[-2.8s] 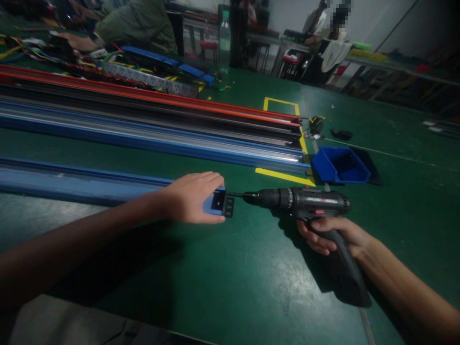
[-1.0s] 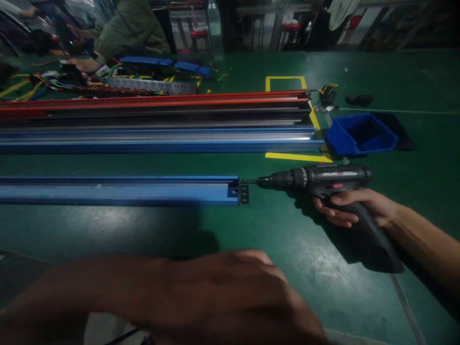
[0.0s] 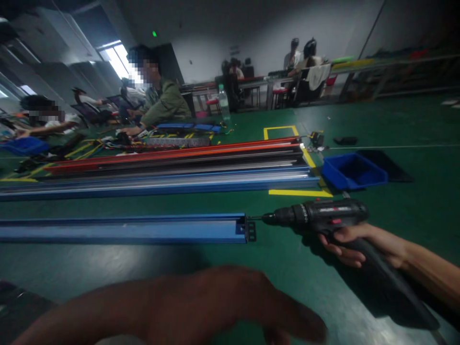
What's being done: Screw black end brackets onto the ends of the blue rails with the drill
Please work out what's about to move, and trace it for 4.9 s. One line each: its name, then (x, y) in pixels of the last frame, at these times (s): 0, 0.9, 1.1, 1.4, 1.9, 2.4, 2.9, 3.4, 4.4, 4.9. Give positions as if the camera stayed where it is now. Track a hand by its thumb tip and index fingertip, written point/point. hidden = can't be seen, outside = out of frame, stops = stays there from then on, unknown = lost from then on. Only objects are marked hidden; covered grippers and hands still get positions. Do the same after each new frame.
left hand: (243, 275)/(242, 224) (217, 238)/(209, 221) (217, 238)/(210, 221) (215, 243)/(211, 222) stops
right hand: (333, 237)/(325, 242) (341, 240)/(329, 244) stops

